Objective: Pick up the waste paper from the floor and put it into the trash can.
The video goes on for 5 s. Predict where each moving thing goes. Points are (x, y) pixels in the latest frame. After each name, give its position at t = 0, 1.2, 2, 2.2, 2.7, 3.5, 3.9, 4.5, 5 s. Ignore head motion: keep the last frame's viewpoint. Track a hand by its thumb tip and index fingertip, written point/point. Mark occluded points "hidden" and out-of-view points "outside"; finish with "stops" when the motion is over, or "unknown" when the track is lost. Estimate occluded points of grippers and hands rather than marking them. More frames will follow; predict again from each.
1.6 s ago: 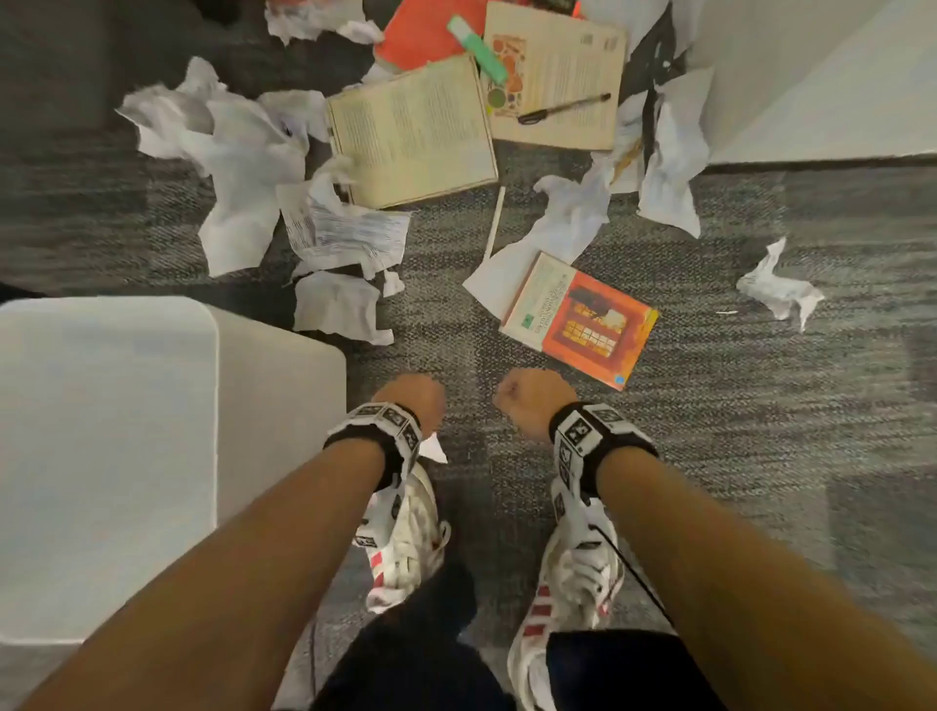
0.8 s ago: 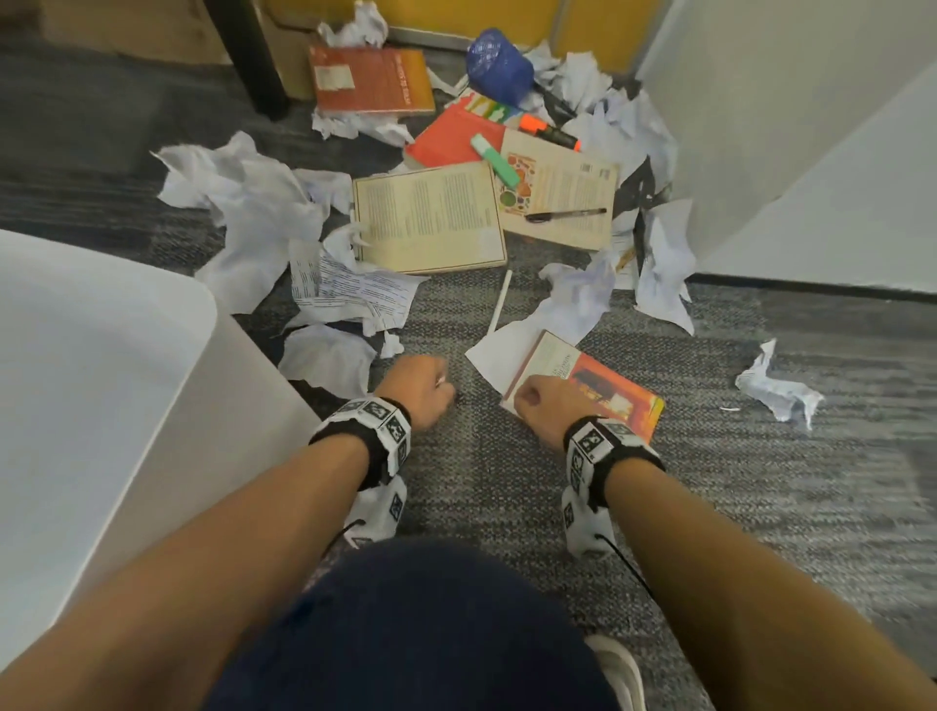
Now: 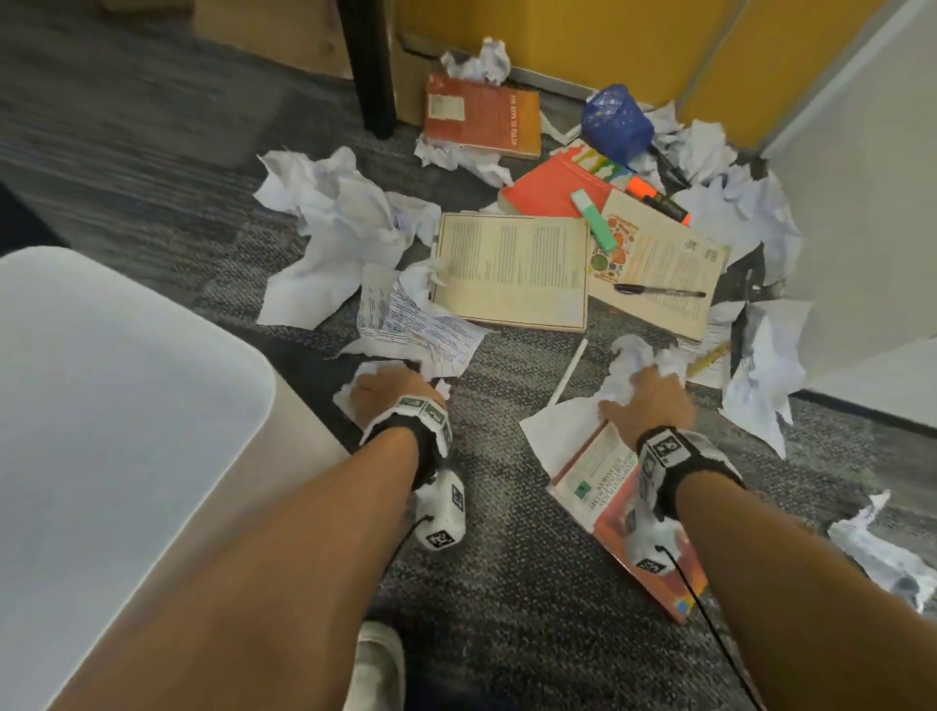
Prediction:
long torn white paper: (603, 399) (601, 278) (753, 251) (526, 195) (105, 367) (161, 440) (170, 450) (122, 612) hidden
crumpled printed sheet: (416, 323) (447, 243) (561, 278) (332, 253) (112, 248) (123, 261) (88, 322) hidden hidden
left hand: (436, 385)/(378, 378) (488, 269)/(456, 257) (650, 195)/(496, 225) (228, 189)/(113, 153) outside outside outside outside/(32, 401) (505, 678)/(534, 539)
right hand: (602, 399)/(641, 375) (671, 247)/(683, 270) (625, 353)/(680, 281) (319, 371)/(445, 270) (13, 464)/(50, 356) (40, 400)/(274, 272) (212, 340)/(235, 379) outside/(3, 567) outside

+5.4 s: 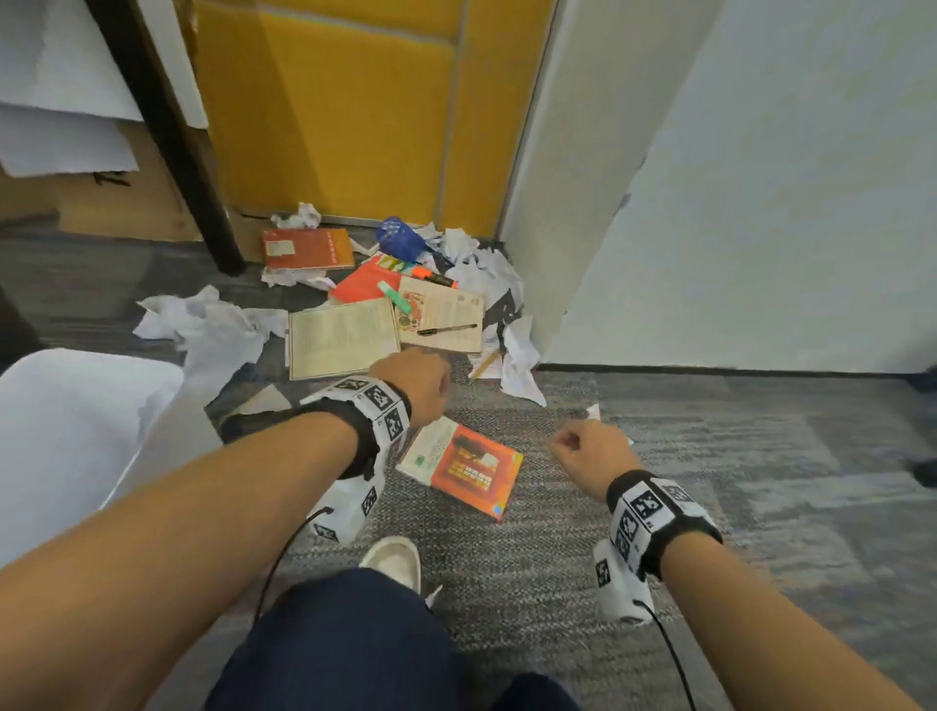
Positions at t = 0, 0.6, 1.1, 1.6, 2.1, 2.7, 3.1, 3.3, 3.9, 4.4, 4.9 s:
small twisted white paper: (594, 415) (592, 425) (557, 412) (509, 367) (498, 386) (481, 345) (414, 342) (433, 353) (408, 359) (445, 324) (105, 290)
creased white paper piece: (520, 361) (520, 361) (512, 366) (432, 383) (438, 418) (425, 406) (339, 390) (319, 387) (361, 442) (376, 378) (153, 388)
torn printed paper: (486, 355) (486, 355) (486, 355) (486, 355) (493, 350) (457, 337) (390, 369) (406, 379) (383, 390) (410, 358) (136, 369)
triangular white paper scrap: (263, 400) (263, 400) (263, 400) (263, 400) (263, 400) (263, 400) (256, 405) (235, 410) (290, 472) hidden hidden
left hand: (444, 391)/(444, 389) (534, 386)/(544, 363) (514, 393)/(495, 388) (396, 371)/(382, 389) (428, 388)/(378, 372) (394, 402)/(391, 401) (312, 399)/(309, 395) (291, 399)/(284, 390) (333, 455)/(325, 446) (342, 386)/(339, 377) (41, 376)/(54, 362)
right hand: (555, 443)/(555, 452) (583, 438)/(603, 414) (550, 434)/(559, 424) (499, 381)/(532, 364) (489, 367)/(506, 373) (480, 348)/(487, 351) (415, 370)/(426, 370) (431, 385)/(437, 387) (408, 395)/(414, 399) (445, 370)/(445, 372) (135, 375)/(157, 360)

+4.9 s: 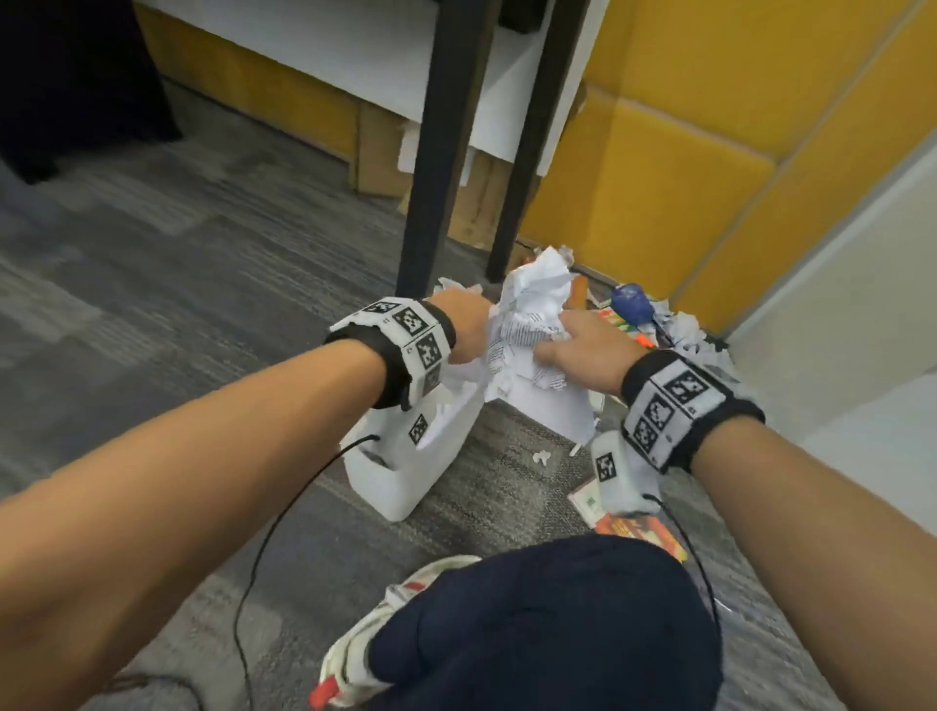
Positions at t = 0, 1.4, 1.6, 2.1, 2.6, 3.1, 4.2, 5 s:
tiny white paper scrap: (542, 457) (542, 457) (542, 457) (538, 450) (541, 346) hidden hidden hidden
large creased white sheet: (467, 335) (467, 335) (467, 335) (467, 335) (465, 329) (461, 346) (460, 340) (472, 297)
crumpled white paper ball: (447, 297) (447, 297) (447, 297) (447, 297) (447, 297) (447, 297) (447, 297) (425, 297)
small crumpled white paper: (507, 326) (507, 326) (507, 326) (507, 326) (507, 326) (483, 312) (474, 295) (542, 325)
left hand: (482, 322)/(477, 315) (592, 384)/(580, 383) (554, 416)/(543, 418) (497, 367)/(473, 350) (489, 354)/(468, 330) (464, 355)/(457, 353) (481, 369)/(472, 338) (482, 311)/(474, 306)
right hand: (538, 345)/(548, 341) (590, 431)/(592, 438) (564, 465)/(559, 447) (541, 446)/(541, 452) (538, 344)/(536, 353) (498, 334)/(497, 310) (476, 294)/(482, 297) (539, 332)/(552, 327)

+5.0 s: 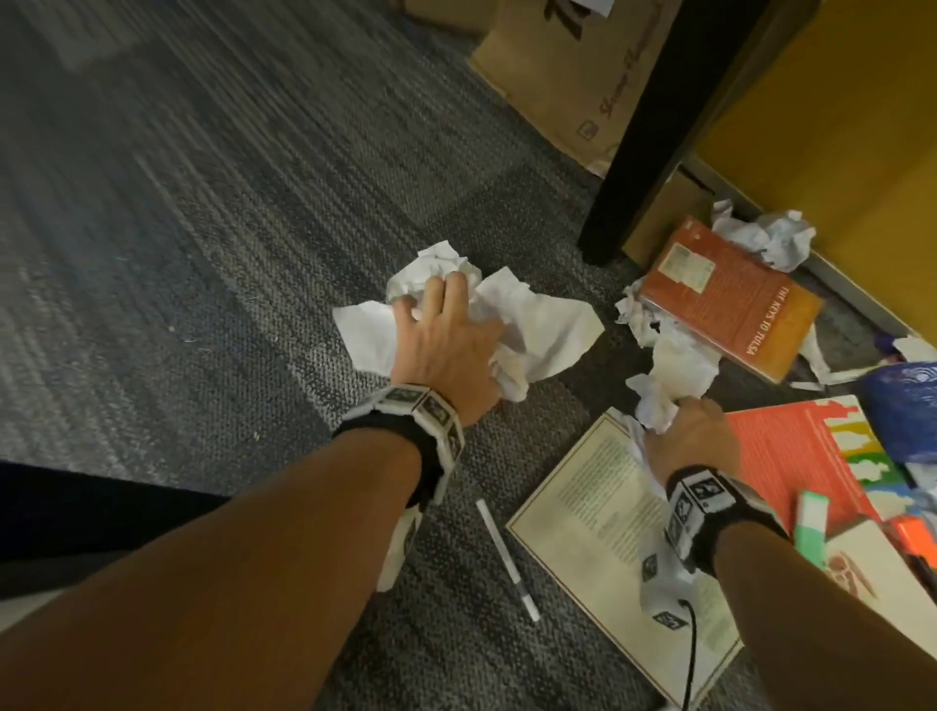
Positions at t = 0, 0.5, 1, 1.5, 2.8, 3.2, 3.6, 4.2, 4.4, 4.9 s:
large creased white sheet: (490, 325) (456, 294) (457, 350) (498, 408) hidden hidden outside hidden hidden hidden
crumpled white paper ball: (432, 274) (422, 256) (445, 317) (492, 352) hidden hidden hidden hidden hidden hidden
small crumpled white paper: (653, 403) (607, 481) (609, 480) (602, 474) outside hidden hidden hidden hidden hidden
torn white paper strip: (684, 361) (660, 391) (660, 394) (637, 403) outside hidden hidden hidden hidden hidden
left hand: (495, 373)/(488, 348) (434, 348)/(426, 321) (437, 380)/(432, 342) (473, 440)/(478, 411) unknown
right hand: (639, 422)/(675, 415) (616, 503)/(642, 459) (604, 483)/(642, 455) (635, 478)/(638, 459) unknown

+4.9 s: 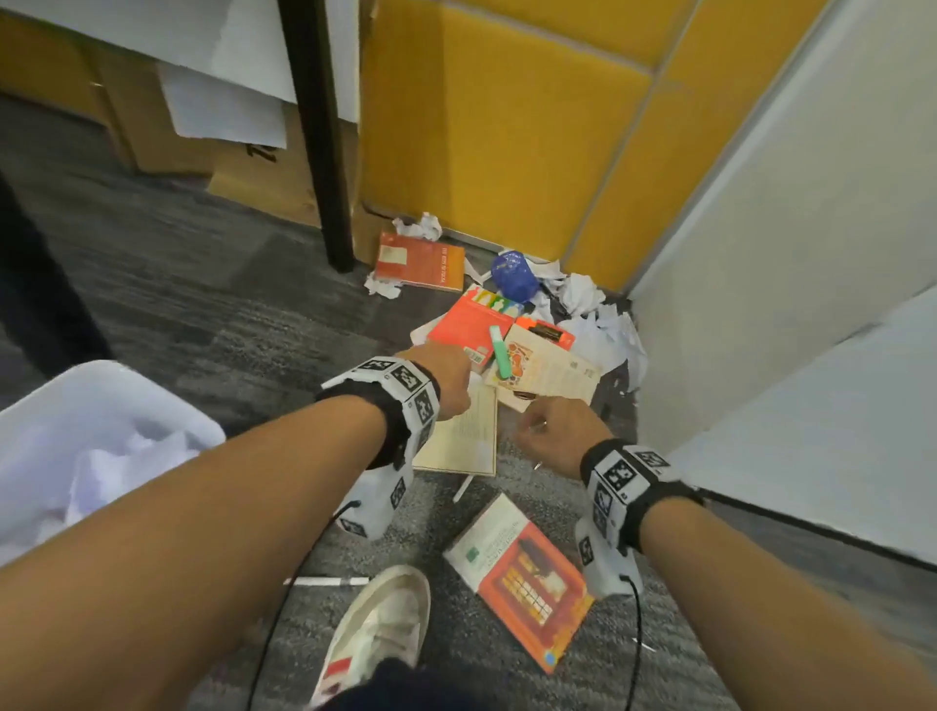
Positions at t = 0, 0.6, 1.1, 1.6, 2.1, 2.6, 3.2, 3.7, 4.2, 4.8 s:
cream book with bordered cover: (461, 437) (440, 441) (489, 477) (551, 560) stops
cream book with food illustration: (545, 371) (545, 371) (545, 371) (545, 371) (540, 374) (544, 434) (540, 422) stops
wrinkled paper with printed text: hidden (448, 365) (454, 380) (458, 380) (422, 379) (459, 418) (462, 416) (464, 414) stops
large rumpled white paper: (608, 340) (608, 340) (608, 340) (608, 340) (608, 340) (608, 340) (601, 332) (595, 338) (604, 325) (595, 356)
crumpled white paper wad: (580, 295) (580, 295) (580, 295) (580, 295) (580, 295) (580, 295) (580, 295) (580, 295) (577, 295) (558, 321)
left hand: (459, 397)/(453, 393) (439, 374)/(415, 356) (466, 379)/(425, 374) (448, 381)/(447, 382) (406, 360)/(406, 361) (485, 383)/(444, 363) (484, 395)/(443, 362) (486, 392)/(439, 334) stops
right hand: (517, 434)/(522, 437) (470, 411)/(498, 421) (531, 440)/(519, 423) (561, 424)/(574, 413) (555, 391)/(584, 413) (581, 432)/(621, 421) (553, 363)/(564, 345) (592, 351)/(593, 355) (598, 303)/(604, 297) (575, 323)/(578, 305)

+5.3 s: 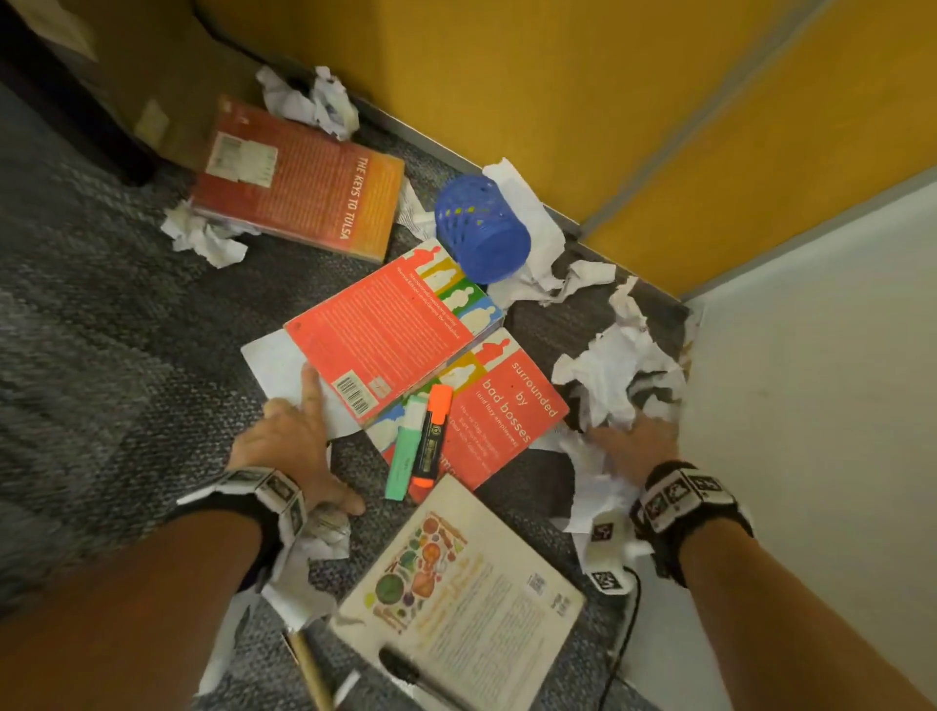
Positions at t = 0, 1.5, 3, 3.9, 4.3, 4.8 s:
wrinkled paper with printed text: (307, 557) (309, 651) hidden hidden hidden hidden
large rumpled white paper: (600, 476) outside hidden hidden hidden hidden
crumpled white paper wad: (618, 369) (535, 404) hidden hidden hidden hidden
left hand: (369, 509)/(300, 364) (408, 551)/(395, 447) unknown
right hand: (576, 426)/(615, 415) (516, 651)/(549, 543) unknown

